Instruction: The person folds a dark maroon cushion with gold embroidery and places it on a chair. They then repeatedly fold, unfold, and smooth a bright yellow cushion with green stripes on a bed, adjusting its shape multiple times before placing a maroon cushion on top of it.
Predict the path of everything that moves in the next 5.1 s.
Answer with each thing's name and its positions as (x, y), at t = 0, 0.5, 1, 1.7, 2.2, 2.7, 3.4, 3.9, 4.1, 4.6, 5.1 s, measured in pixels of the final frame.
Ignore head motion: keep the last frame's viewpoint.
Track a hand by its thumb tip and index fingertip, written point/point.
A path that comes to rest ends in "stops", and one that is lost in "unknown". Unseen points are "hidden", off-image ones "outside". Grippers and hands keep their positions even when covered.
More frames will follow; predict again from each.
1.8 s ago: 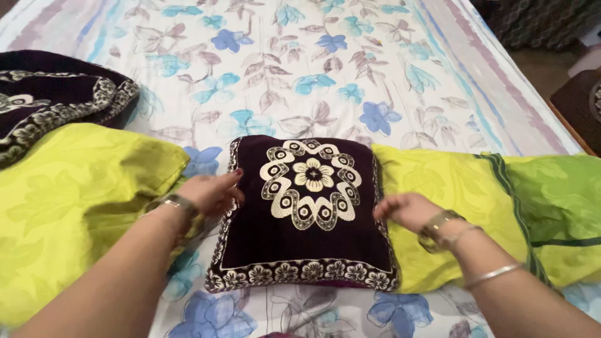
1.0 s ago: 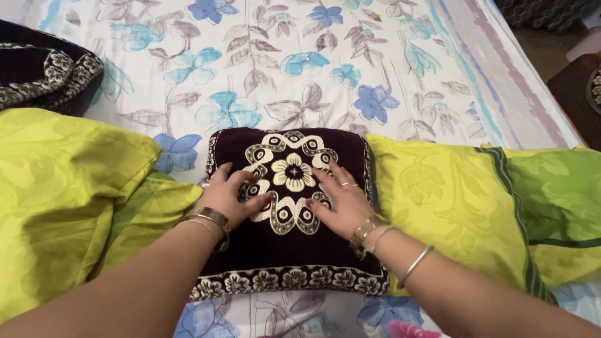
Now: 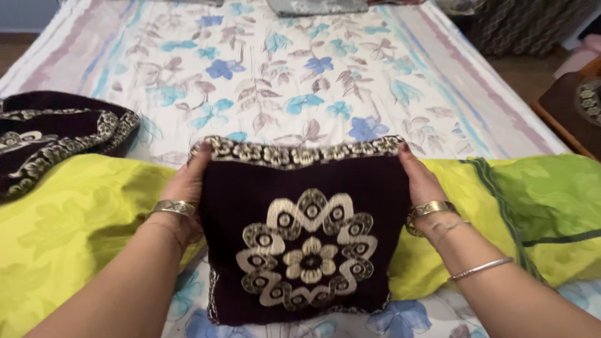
maroon cushion with gold embroidery: (300, 230) (286, 221) (285, 298) (286, 265) (285, 271) (282, 303) outside hidden hidden hidden hidden
left hand: (203, 146)/(219, 159) (139, 131)/(145, 142) (202, 155)/(174, 152) (268, 256)/(244, 227) (225, 203)/(217, 229) (207, 200)/(231, 208) outside unknown
right hand: (406, 147)/(396, 154) (440, 156)/(446, 169) (406, 187)/(436, 185) (326, 264)/(344, 238) (369, 208)/(348, 215) (426, 246)/(411, 250) unknown

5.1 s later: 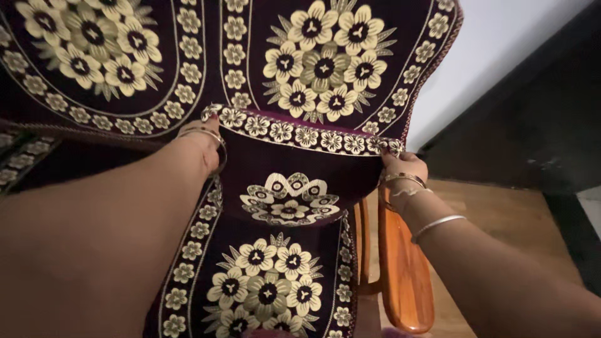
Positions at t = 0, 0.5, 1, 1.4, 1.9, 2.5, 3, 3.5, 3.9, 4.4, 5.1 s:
maroon cushion with gold embroidery: (296, 171) (309, 143) (310, 111) (280, 67) (280, 67) hidden hidden hidden hidden hidden hidden
left hand: (211, 111)/(208, 121) (239, 92)/(233, 99) (241, 125)/(239, 109) (185, 97)/(169, 53) outside unknown
right hand: (383, 149)/(386, 154) (391, 127)/(395, 130) (372, 105)/(385, 98) (336, 73)/(366, 44) (218, 58)/outside unknown

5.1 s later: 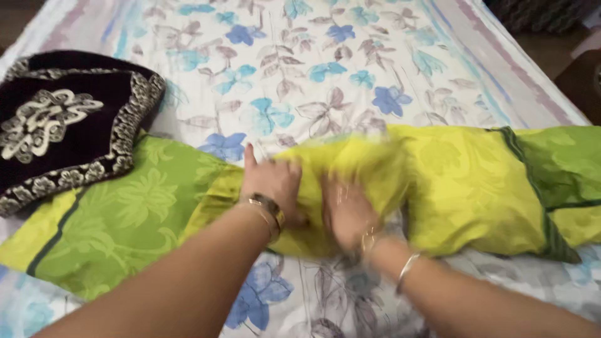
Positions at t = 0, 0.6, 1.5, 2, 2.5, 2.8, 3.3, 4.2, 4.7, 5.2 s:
yellow cushion with green stripes: (324, 192) (317, 171) (313, 136) (324, 186) (311, 186) (309, 197) (330, 187) (303, 197) (308, 196) (309, 220)
left hand: (307, 224)/(292, 175) (276, 207)/(261, 166) (269, 84)/(228, 83) (286, 144)/(263, 122) (278, 166)/(264, 155) (264, 182)/(253, 176) (335, 187)/(334, 119) (229, 102)/(228, 110) (213, 148)/(212, 158) (221, 176)/(222, 172)
right hand: (352, 176)/(360, 141) (377, 202)/(382, 174) (406, 107)/(420, 98) (403, 136)/(427, 115) (315, 142)/(332, 127) (323, 183)/(311, 164) (414, 157)/(398, 167) (434, 102)/(412, 129) (449, 66)/(457, 76) (334, 132)/(341, 126)

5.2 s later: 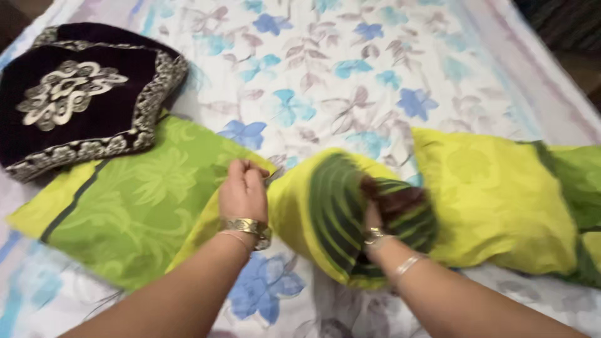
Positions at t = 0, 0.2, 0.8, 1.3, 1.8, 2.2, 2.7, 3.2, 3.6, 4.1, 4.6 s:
yellow cushion with green stripes: (343, 216) (343, 214) (361, 210) (382, 157) (357, 152) (359, 164) (336, 183) (347, 210) (344, 217) (353, 202) (316, 166)
left hand: (252, 161)/(251, 157) (279, 173)/(246, 141) (397, 251)/(385, 185) (404, 125)/(404, 101) (308, 59)/(298, 81) (272, 105)/(253, 130) (272, 137)/(263, 145) (317, 165)/(297, 132) (293, 197)/(266, 142) (264, 132)/(270, 150) (288, 183)/(259, 178)
right hand: (371, 129)/(376, 123) (361, 165)/(354, 163) (477, 187)/(438, 194) (483, 205)/(449, 204) (554, 56)/(493, 86) (594, 55)/(529, 81) (398, 28)/(389, 19) (359, 158)/(329, 158) (435, 191)/(441, 159) (457, 146)/(451, 148) (365, 194)/(382, 192)

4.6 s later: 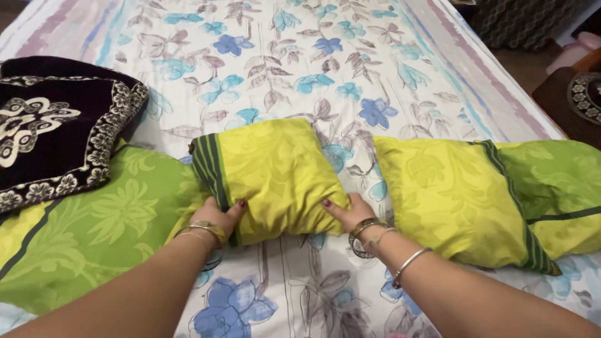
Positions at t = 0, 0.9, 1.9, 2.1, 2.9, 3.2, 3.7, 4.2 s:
yellow cushion with green stripes: (272, 180) (292, 205) (327, 192) (317, 175) (301, 217) (296, 212) (302, 208) (316, 220)
left hand: (244, 201)/(217, 200) (296, 183)/(286, 151) (314, 139)/(310, 149) (349, 128)/(321, 130) (283, 134)/(259, 116) (290, 220)/(286, 196) (279, 173)/(262, 186) (286, 196)/(261, 185)
right hand: (322, 202)/(341, 198) (304, 196)/(307, 159) (321, 163)/(353, 137) (332, 171)/(355, 135) (382, 149)/(404, 123) (313, 223)/(311, 188) (344, 178)/(359, 187) (361, 206)/(383, 196)

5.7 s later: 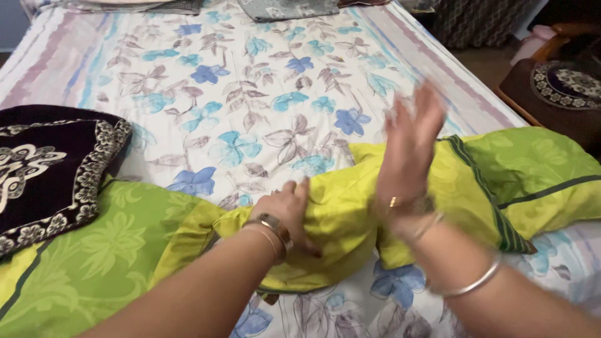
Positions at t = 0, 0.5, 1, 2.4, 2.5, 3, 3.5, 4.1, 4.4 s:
yellow cushion with green stripes: (315, 230) (325, 231) (320, 235) (290, 233) (288, 235) (284, 232) (290, 224) (288, 238) (264, 206)
left hand: (319, 258)/(301, 184) (307, 274)/(284, 208) (299, 252)/(279, 198) (245, 277)/(240, 222) (241, 263)/(237, 221) (243, 258)/(230, 201) (269, 238)/(263, 202) (250, 198)/(243, 179) (158, 154)/(158, 160)
right hand: (399, 119)/(430, 88) (319, 200)/(322, 184) (324, 212)/(319, 192) (373, 36)/(382, 18) (383, 8)/outside (274, 184)/(271, 187) (271, 203)/(276, 171) (252, 248)/(260, 215) (290, 168)/(284, 166)

